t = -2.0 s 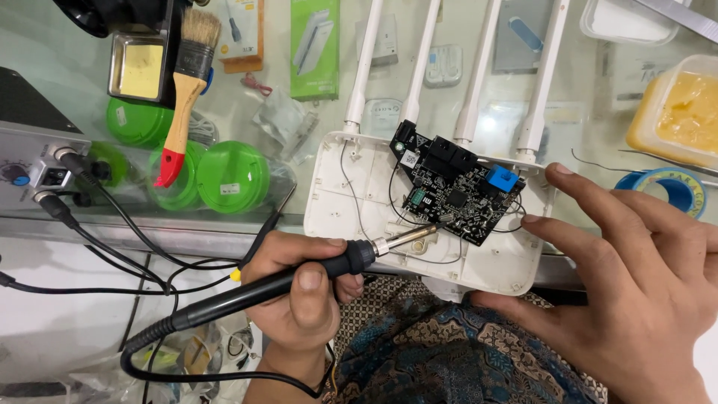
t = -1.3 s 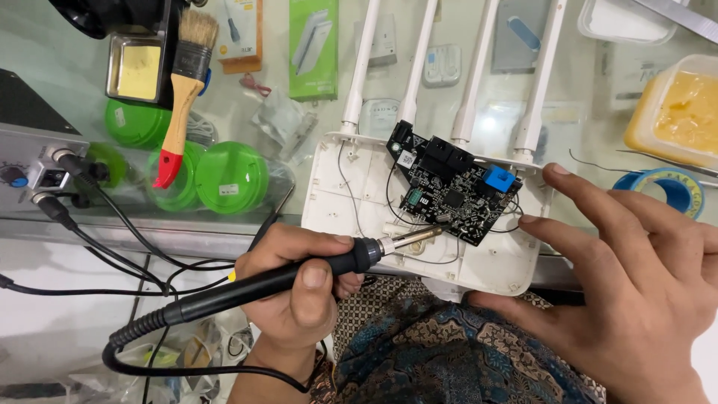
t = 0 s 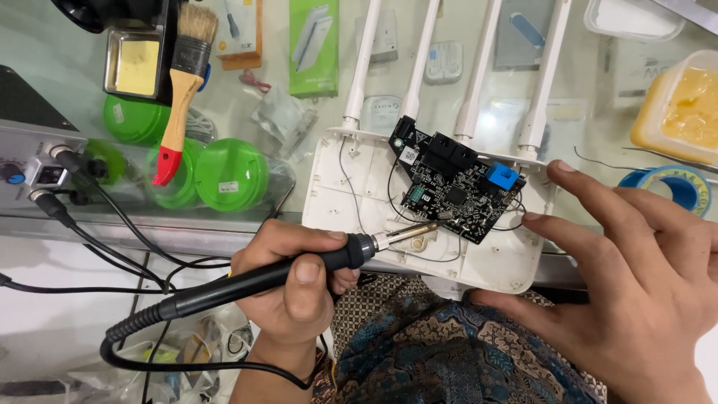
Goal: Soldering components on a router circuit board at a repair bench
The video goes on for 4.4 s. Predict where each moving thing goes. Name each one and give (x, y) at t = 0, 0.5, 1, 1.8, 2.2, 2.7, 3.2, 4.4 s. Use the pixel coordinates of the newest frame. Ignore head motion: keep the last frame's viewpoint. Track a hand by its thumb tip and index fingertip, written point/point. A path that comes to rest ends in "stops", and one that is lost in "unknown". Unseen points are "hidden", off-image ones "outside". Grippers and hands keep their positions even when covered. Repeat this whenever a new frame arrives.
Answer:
right hand: (468, 293)/(539, 214) (470, 297)/(539, 214) (468, 295)/(538, 212) (468, 298)/(539, 214) (470, 298)/(539, 214) (470, 297)/(538, 214) (470, 299)/(538, 214) (534, 256)/(576, 189)

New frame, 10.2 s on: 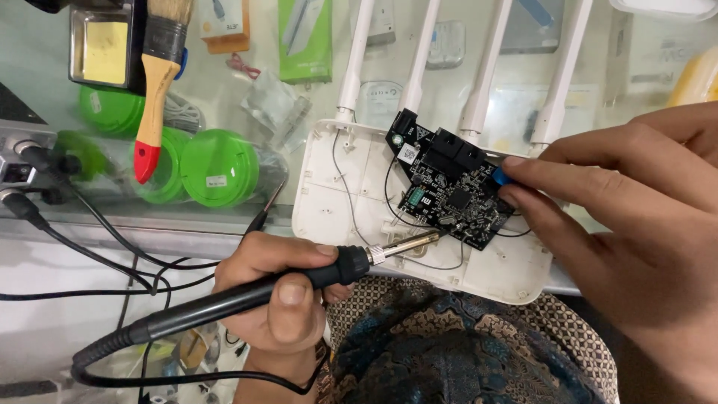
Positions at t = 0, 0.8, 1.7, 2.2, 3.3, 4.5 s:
black soldering iron: (263, 292) (269, 290) (264, 298) (249, 342) (290, 285) (289, 286)
left hand: (297, 277)/(321, 255) (304, 276)/(329, 251) (306, 283)/(325, 257) (288, 340)/(323, 292) (315, 269)/(325, 255) (323, 278)/(322, 260)

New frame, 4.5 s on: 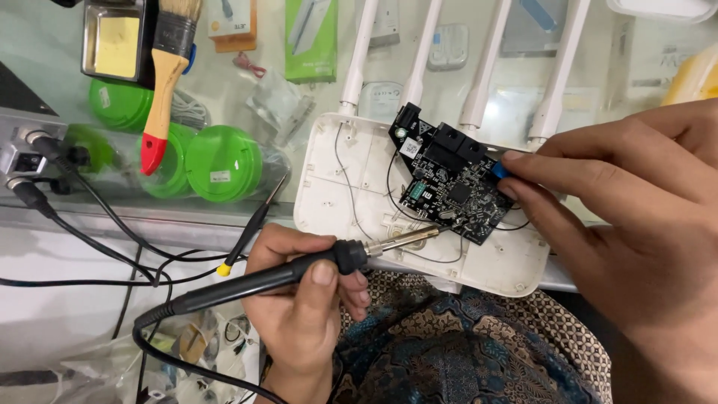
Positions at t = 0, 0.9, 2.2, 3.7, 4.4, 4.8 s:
black soldering iron: (292, 270) (289, 256) (206, 267) (260, 282) stops
thin solder wire: hidden hidden hidden (491, 229) (468, 226) (467, 226)
left hand: (325, 263)/(324, 247) (319, 243)/(324, 236) (243, 251)/(259, 232) (304, 256)/(320, 248) stops
right hand: (498, 173)/(509, 161) (502, 174)/(513, 159) (635, 199)/(680, 175) (518, 251)/(516, 238) (493, 235)/(497, 228) (491, 235)/(498, 229)

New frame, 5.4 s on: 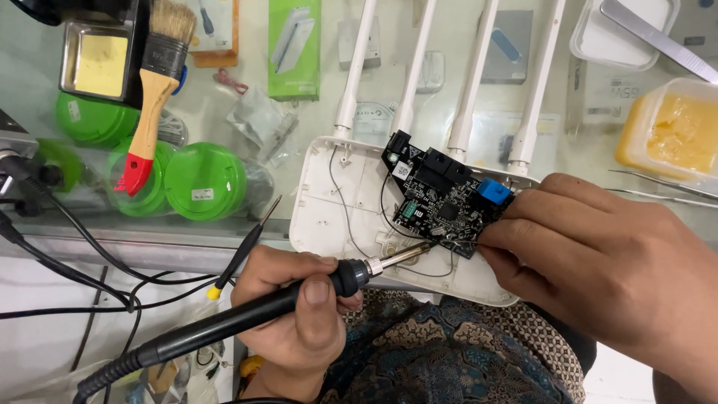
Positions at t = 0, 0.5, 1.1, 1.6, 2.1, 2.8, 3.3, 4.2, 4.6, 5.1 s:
left hand: (317, 277)/(324, 266) (319, 278)/(326, 267) (324, 279)/(328, 268) (326, 284)/(330, 271) (327, 282)/(331, 268) (328, 287)/(331, 270) (328, 287)/(331, 271) (331, 284)/(332, 271) stops
right hand: (482, 250)/(492, 246) (484, 250)/(490, 242) (483, 238)/(510, 242) (477, 233)/(513, 240) (475, 232)/(513, 240) (474, 231)/(507, 235) (472, 231)/(511, 239) (470, 232)/(508, 236) (460, 232)/(491, 238) (478, 236)/(481, 230)

